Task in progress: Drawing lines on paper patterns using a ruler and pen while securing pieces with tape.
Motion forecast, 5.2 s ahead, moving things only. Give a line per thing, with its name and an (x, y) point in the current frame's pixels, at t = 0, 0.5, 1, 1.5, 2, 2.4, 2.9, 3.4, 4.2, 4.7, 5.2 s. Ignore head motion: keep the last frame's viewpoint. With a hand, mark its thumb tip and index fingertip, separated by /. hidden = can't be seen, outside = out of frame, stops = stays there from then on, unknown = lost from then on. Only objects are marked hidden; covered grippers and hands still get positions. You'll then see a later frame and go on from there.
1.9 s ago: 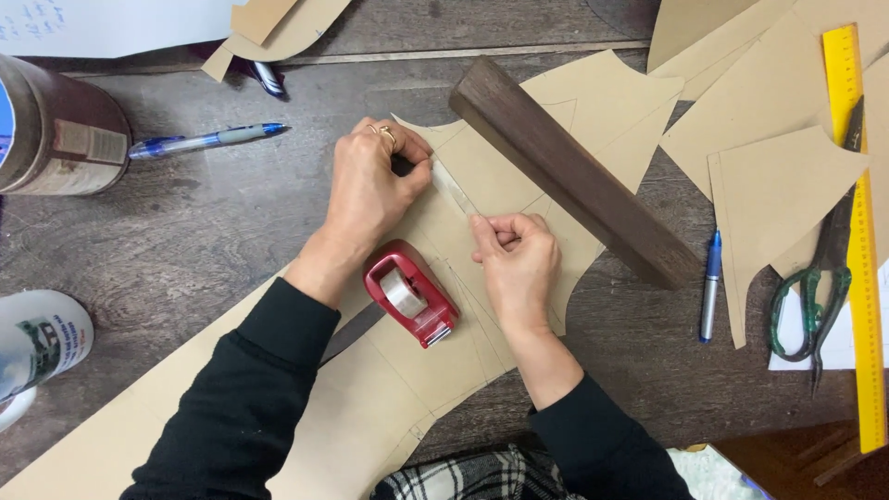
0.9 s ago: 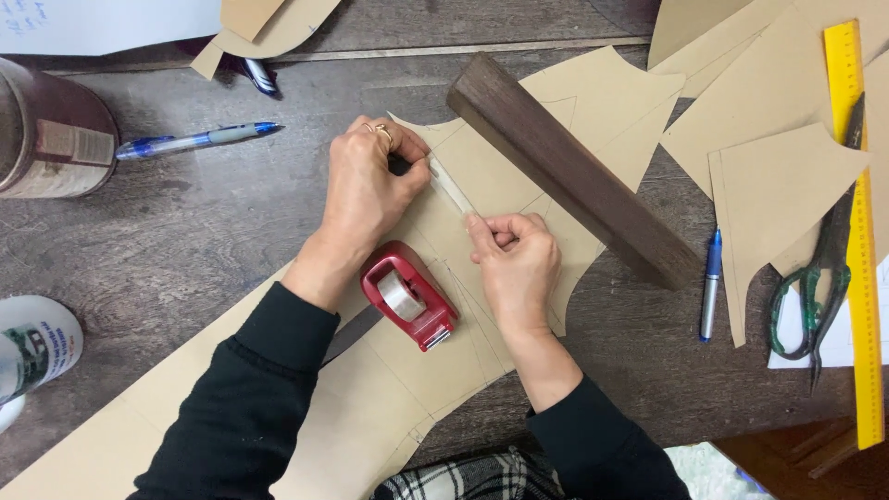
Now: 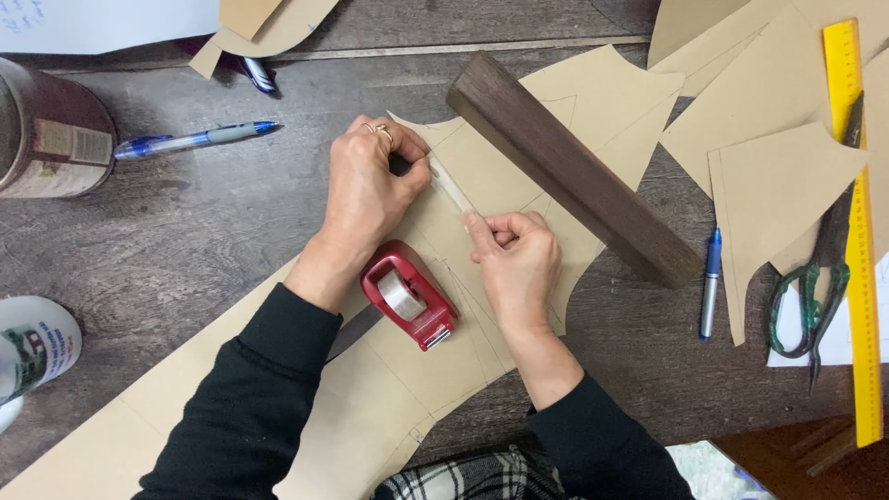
red tape dispenser: (410, 294) (410, 294) (410, 294) (410, 294) (410, 294) (410, 294) (410, 294) (410, 294) (410, 294) (410, 294) (407, 314)
strip of clear tape: (450, 185) (449, 185) (449, 183) (451, 182) (453, 182) (453, 184) (454, 194) hidden hidden (453, 221) (453, 221)
left hand: (421, 166)/(420, 169) (421, 166)/(418, 171) (420, 165)/(417, 170) (421, 165)/(415, 162) (420, 163)/(395, 138) (436, 173)/(399, 143) (471, 238)/(446, 179) (475, 285)/(465, 207) (486, 280)/(482, 226) (421, 340)/(388, 230) (382, 317)/(417, 274)
right hand: (470, 219)/(475, 232) (468, 220)/(476, 233) (468, 220)/(476, 233) (471, 218)/(481, 231) (469, 218)/(480, 231) (472, 217)/(481, 231) (472, 219)/(480, 231) (482, 218)/(471, 236) (563, 243)/(540, 255) (470, 312)/(457, 297) (421, 334)/(426, 326)

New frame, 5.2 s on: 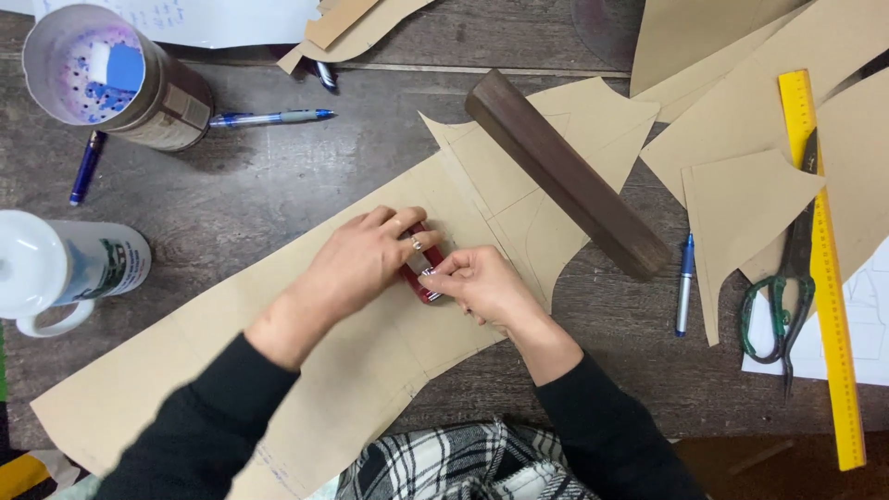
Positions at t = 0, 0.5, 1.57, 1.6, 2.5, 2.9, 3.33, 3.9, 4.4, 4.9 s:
strip of clear tape: hidden (459, 311) (477, 309) (477, 309) (486, 315) (496, 303) (521, 254) (521, 246) (519, 232) (524, 229)
left hand: (399, 277)/(432, 241) (393, 278)/(432, 245) (442, 305)/(455, 283) (444, 303)/(454, 286) (466, 290)/(469, 292) (473, 285)/(476, 288) (473, 246)/(477, 243) (479, 235)/(481, 224) (474, 213)/(477, 208) (479, 203)/(483, 196)
right hand: (430, 283)/(435, 282) (476, 335)/(483, 346) (496, 335)/(503, 340) (497, 335)/(503, 339) (499, 333)/(504, 335) (509, 327)/(514, 327) (551, 286)/(548, 275) (559, 277)/(559, 256) (555, 259)/(558, 248) (561, 256)/(568, 248)

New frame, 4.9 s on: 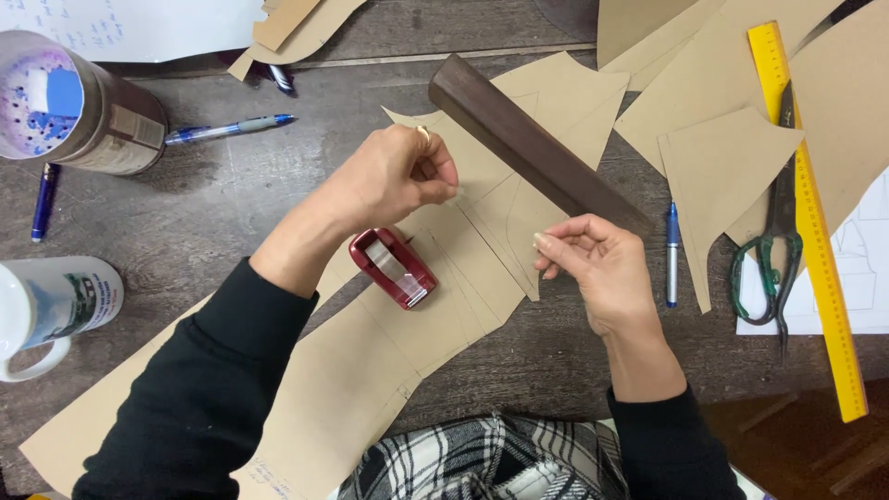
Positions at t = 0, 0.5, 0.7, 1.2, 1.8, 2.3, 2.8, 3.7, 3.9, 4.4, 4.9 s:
strip of clear tape: (497, 217) (492, 227) (491, 234) (487, 236) (483, 234) (483, 234) (483, 235) (483, 241) (490, 250) (484, 238) (484, 238)
left hand: (447, 195)/(451, 187) (453, 196)/(460, 190) (453, 196)/(466, 178) (460, 205)/(468, 192) (455, 204)/(466, 193) (454, 203)/(465, 196) (457, 203)/(467, 198) (460, 198)/(467, 200) (465, 220)/(469, 222) (468, 273)/(468, 226) (481, 283)/(476, 227)
right hand: (538, 240)/(545, 231) (528, 255)/(536, 249) (518, 263)/(539, 242) (513, 269)/(536, 258) (510, 266)/(528, 262) (510, 267)/(526, 266) (508, 269)/(524, 270) stops

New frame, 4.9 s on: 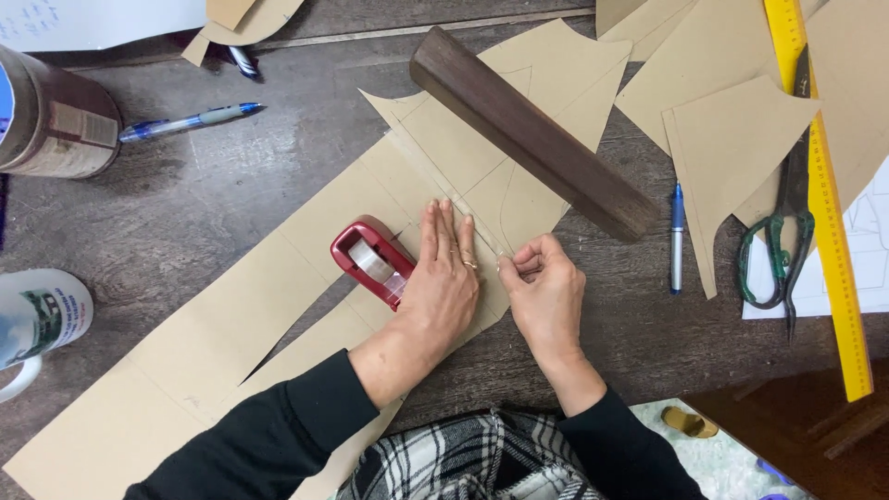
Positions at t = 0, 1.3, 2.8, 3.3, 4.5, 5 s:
red tape dispenser: (378, 262) (378, 262) (383, 283) (386, 279) (376, 260) (376, 260)
short piece of clear tape: hidden hidden hidden hidden (486, 297) (519, 304)
left hand: (477, 280)/(470, 220) (484, 280)/(472, 205) (367, 294)/(398, 260) (364, 297)/(397, 263) (484, 310)/(456, 244) (523, 324)/(503, 296)
right hand: (505, 263)/(519, 266) (507, 263)/(526, 282) (403, 291)/(406, 280) (394, 294)/(401, 290) (497, 298)/(488, 310) (528, 291)/(532, 329)

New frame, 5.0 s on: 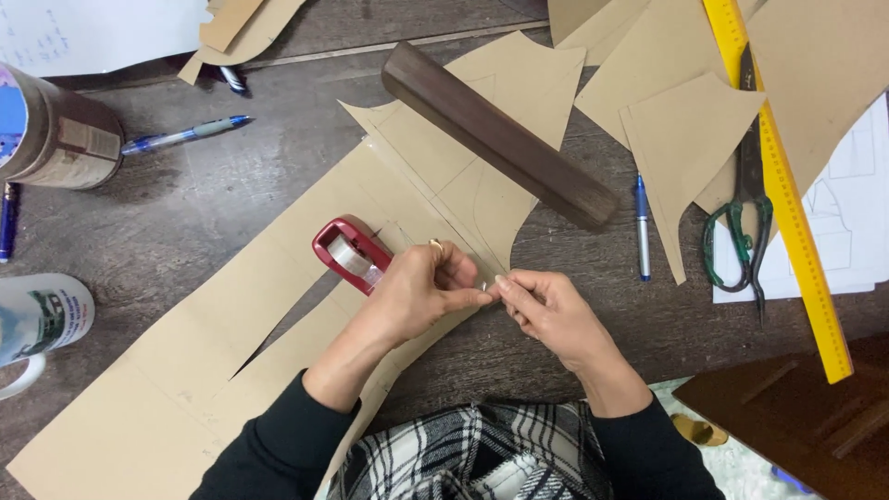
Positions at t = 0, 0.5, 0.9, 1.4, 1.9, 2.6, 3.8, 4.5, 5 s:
short piece of clear tape: (486, 287) (500, 285) (491, 269) (502, 271) (500, 270) (500, 267) (496, 263) stops
left hand: (490, 306)/(472, 282) (500, 303)/(493, 296) (487, 274)/(479, 272) (490, 271)/(487, 266) (487, 270)/(484, 267) (486, 268)/(486, 264) (487, 271)/(484, 269) (477, 273)/(475, 268) (475, 260)/(478, 230)
right hand: (493, 275)/(499, 311) (506, 282)/(498, 307) (557, 269)/(537, 271) (538, 279)/(522, 275) (522, 289)/(510, 280) (521, 292)/(508, 280) (506, 305)/(489, 284) stops

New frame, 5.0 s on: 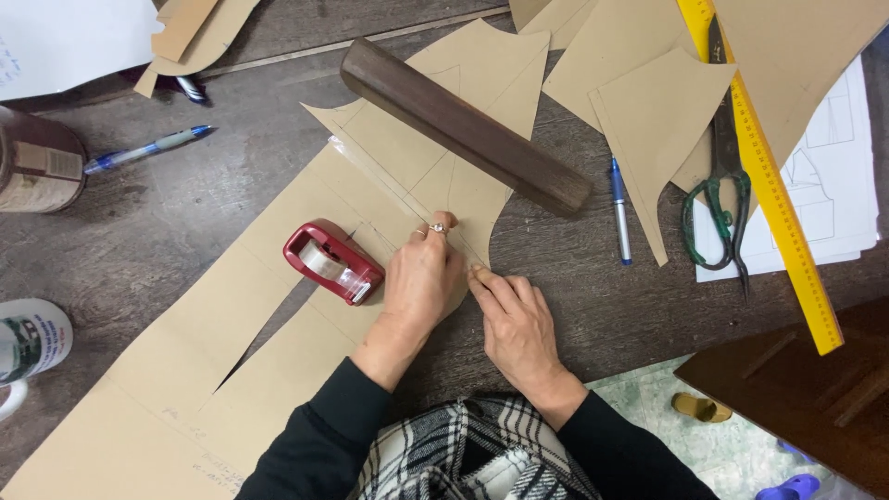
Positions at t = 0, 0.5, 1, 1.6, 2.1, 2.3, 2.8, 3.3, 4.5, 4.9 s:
red tape dispenser: (335, 261) (335, 261) (335, 261) (335, 261) (335, 261) (335, 262) (336, 263) (340, 265) (148, 224) (112, 215)
long dark wooden block: (465, 128) (465, 128) (465, 128) (465, 128) (465, 128) (462, 130) (455, 127) (453, 126) (420, 103) (349, 68)
left hand: (452, 258)/(453, 226) (451, 305)/(464, 258) (452, 296)/(444, 238) (444, 285)/(432, 233) (393, 226)/(374, 181) (381, 240)/(363, 193) (353, 317)/(312, 217) (311, 288)/(324, 215) (186, 255)/(107, 229) (184, 257)/(101, 228)
right hand: (482, 302)/(466, 278) (484, 301)/(469, 281) (484, 302)/(467, 281) (550, 275)/(537, 259) (538, 205)/(524, 185) (505, 187)/(517, 136) (488, 177)/(507, 121) (484, 180)/(507, 121) (452, 144)/(465, 93) (378, 82)/(367, 25)

